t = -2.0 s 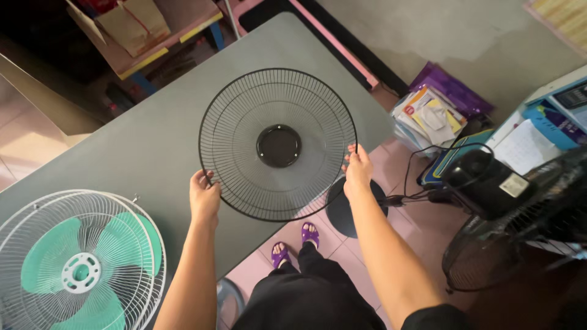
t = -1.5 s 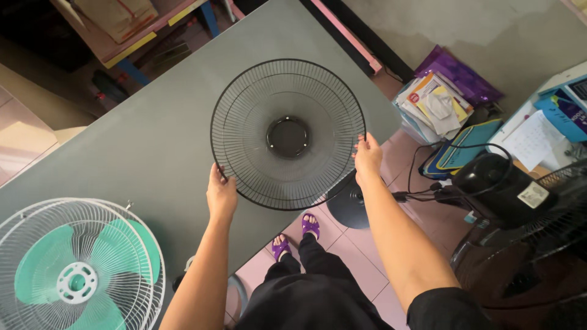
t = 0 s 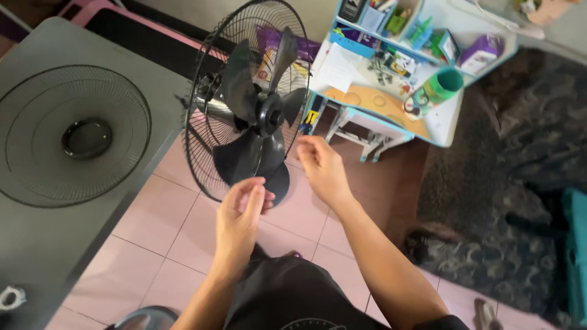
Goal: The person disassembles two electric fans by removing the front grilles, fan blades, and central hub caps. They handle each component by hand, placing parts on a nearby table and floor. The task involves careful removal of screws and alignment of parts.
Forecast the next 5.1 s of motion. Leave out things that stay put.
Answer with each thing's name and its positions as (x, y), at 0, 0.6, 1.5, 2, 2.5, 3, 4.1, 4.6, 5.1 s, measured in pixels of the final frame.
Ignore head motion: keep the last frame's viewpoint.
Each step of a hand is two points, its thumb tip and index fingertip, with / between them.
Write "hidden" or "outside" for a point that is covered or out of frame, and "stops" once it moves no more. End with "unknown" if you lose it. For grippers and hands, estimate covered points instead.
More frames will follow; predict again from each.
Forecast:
black round blade hub cap: (275, 117) (271, 139) (268, 150) (266, 155) (268, 154) (267, 151) (263, 164) stops
black five-blade fan propeller: (267, 114) (260, 135) (260, 146) (259, 148) (260, 148) (257, 148) (255, 154) stops
left hand: (260, 187)/(264, 181) (258, 172)/(242, 156) (234, 185)/(236, 183) (235, 187)/(242, 188) (235, 189)/(237, 186) (233, 195)/(233, 191) (255, 188)/(248, 183) (252, 188)/(237, 175) (260, 190)/(241, 172)
right hand: (301, 148)/(299, 141) (267, 146)/(277, 134) (263, 152)/(273, 146) (260, 157)/(265, 151) (261, 159)/(268, 147) (266, 148)/(269, 145) (259, 173)/(264, 159) (254, 166)/(264, 156) (253, 169)/(259, 156)

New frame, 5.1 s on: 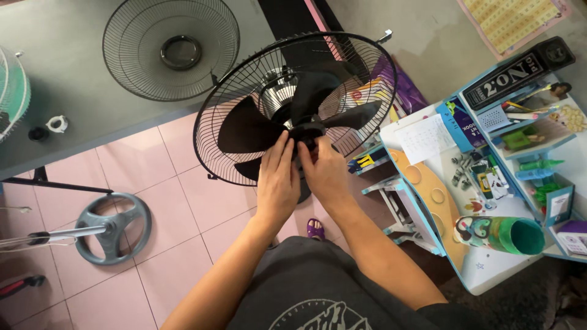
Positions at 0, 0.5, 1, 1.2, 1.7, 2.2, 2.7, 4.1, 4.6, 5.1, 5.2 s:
left hand: (293, 165)/(291, 140) (289, 168)/(287, 141) (288, 169)/(287, 141) (287, 170)/(286, 143) (290, 171)/(288, 141) (290, 168)/(281, 140) (294, 169)/(284, 142) (295, 170)/(286, 144) (296, 173)/(287, 146) (294, 177)/(285, 149) (294, 177)/(285, 150)
right hand: (300, 146)/(311, 140) (307, 138)/(315, 142) (302, 147)/(316, 138) (302, 143)/(313, 142) (300, 148)/(316, 143) (302, 141)/(312, 147) (305, 139)/(313, 143) (302, 149)/(317, 137) (303, 151)/(318, 139) (306, 155)/(325, 148) (303, 159)/(318, 146)

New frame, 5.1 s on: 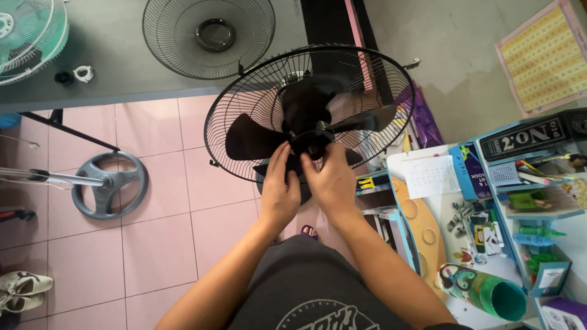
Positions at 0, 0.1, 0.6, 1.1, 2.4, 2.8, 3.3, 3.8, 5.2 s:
black round blade hub cap: (314, 150) (313, 151) (312, 147) (313, 149) (313, 149) (316, 150) (316, 153) (318, 153) (144, 133)
black five-blade fan propeller: (311, 140) (311, 140) (308, 137) (310, 139) (309, 138) (311, 138) (312, 139) (314, 139) (312, 166)
left hand: (290, 174)/(287, 145) (290, 174)/(287, 146) (289, 174)/(285, 145) (291, 175)/(286, 146) (291, 175)/(287, 146) (292, 175)/(288, 146) (294, 175)/(289, 145) (296, 176)/(291, 147) (151, 149)/(127, 121)
right hand: (307, 155)/(327, 153) (303, 158)/(320, 149) (303, 155)/(321, 149) (322, 143)/(315, 158) (306, 149)/(322, 153) (310, 153)/(316, 159) (308, 158)/(324, 151) (306, 150)/(317, 155) (162, 140)/(162, 135)

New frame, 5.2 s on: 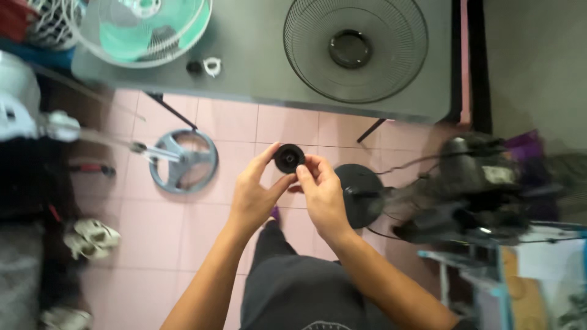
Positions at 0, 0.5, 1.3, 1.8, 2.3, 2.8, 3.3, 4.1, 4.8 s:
black round blade hub cap: (289, 159) (280, 104) (278, 98) stops
black five-blade fan propeller: (459, 225) (459, 225) (459, 225) (459, 225) (459, 225) (463, 237) (463, 240) (463, 243) (446, 234)
left hand: (291, 175)/(275, 142) (282, 118)/(272, 97) (270, 124)/(266, 109) (400, 272)/(408, 254) (463, 290)/(464, 271) (452, 252)/(436, 223) (450, 255)/(441, 229) (452, 262)/(440, 233) (452, 247)/(457, 238)
right hand: (301, 167)/(298, 159) (287, 113)/(289, 113) (283, 143)/(282, 139) (475, 285)/(474, 268) (521, 291)/(518, 277) (462, 249)/(483, 228) (457, 247)/(478, 228) (455, 242)/(476, 231) (451, 242)/(478, 232)

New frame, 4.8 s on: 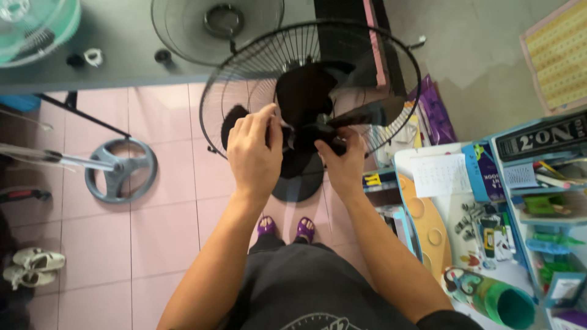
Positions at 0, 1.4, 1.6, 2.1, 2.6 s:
black five-blade fan propeller: (312, 138) (315, 158) (323, 161) (261, 152) (118, 131)
left hand: (275, 119)/(273, 107) (241, 81)/(233, 79) (237, 79)/(217, 55) (215, 170)/(208, 160) (110, 171)/(99, 150)
right hand: (319, 144)/(340, 131) (298, 165)/(335, 142) (304, 161)/(342, 136) (238, 165)/(264, 124) (105, 154)/(99, 110)

